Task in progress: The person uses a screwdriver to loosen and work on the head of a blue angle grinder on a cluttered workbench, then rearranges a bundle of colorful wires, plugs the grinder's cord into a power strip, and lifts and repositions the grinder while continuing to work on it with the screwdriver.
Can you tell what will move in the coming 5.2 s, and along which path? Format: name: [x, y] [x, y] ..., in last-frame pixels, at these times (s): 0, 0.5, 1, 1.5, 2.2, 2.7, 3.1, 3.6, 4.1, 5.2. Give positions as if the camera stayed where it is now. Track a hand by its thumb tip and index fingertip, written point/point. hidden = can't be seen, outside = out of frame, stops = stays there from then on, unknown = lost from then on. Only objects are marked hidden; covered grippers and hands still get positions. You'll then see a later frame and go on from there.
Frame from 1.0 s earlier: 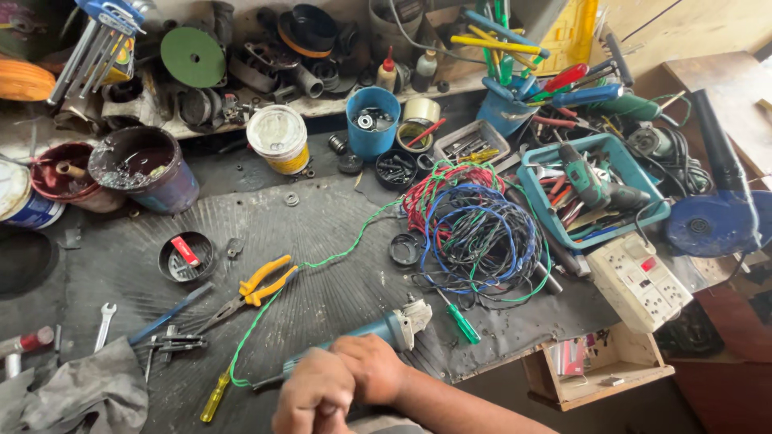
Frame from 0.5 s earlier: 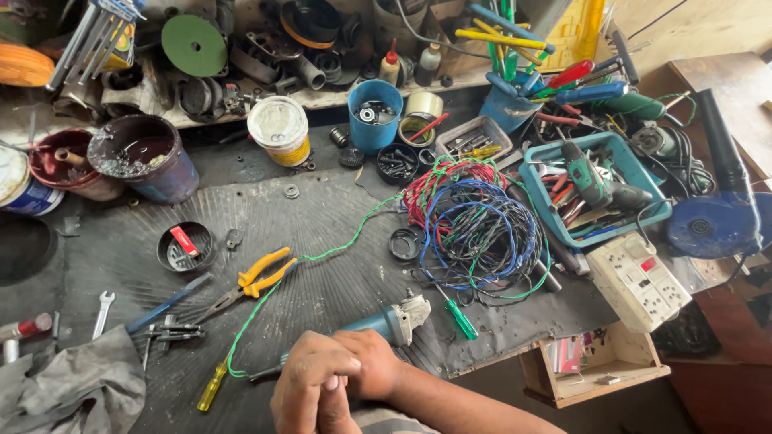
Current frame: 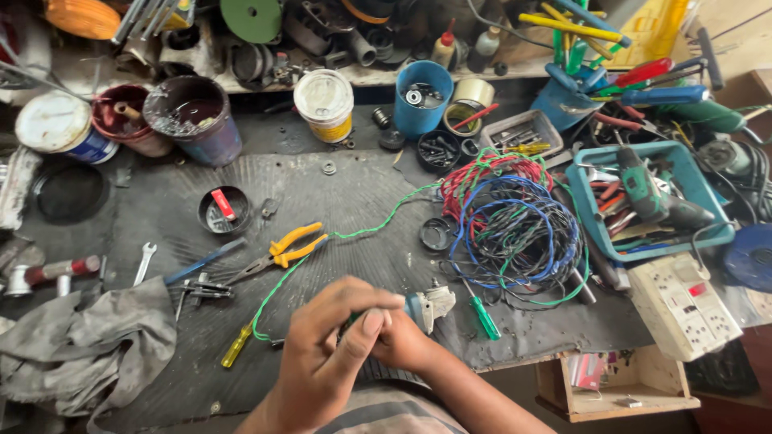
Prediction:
blue angle grinder: [388, 317] [388, 317] [388, 317] [388, 317] [374, 325] [373, 349] [375, 325] [370, 327] stops
screwdriver with green handle and long yellow shaft: hidden hidden hidden hidden [295, 379] [209, 416] [225, 398] [196, 354] [212, 364] [212, 364]
left hand: [368, 323]/[388, 307] [346, 334]/[365, 329] [350, 345]/[360, 338] [352, 337]/[367, 330] [268, 417]/[280, 417] [308, 379]/[305, 325] [318, 365]/[317, 316] [284, 335]/[293, 317] outside/[463, 415] [344, 161]/[348, 145]
right hand: [353, 339]/[351, 330] [356, 346]/[356, 335] [351, 351]/[357, 339] [351, 352]/[355, 338] [402, 289]/[407, 268] [422, 369]/[447, 315] [429, 349]/[432, 298] [411, 348]/[426, 289] stops

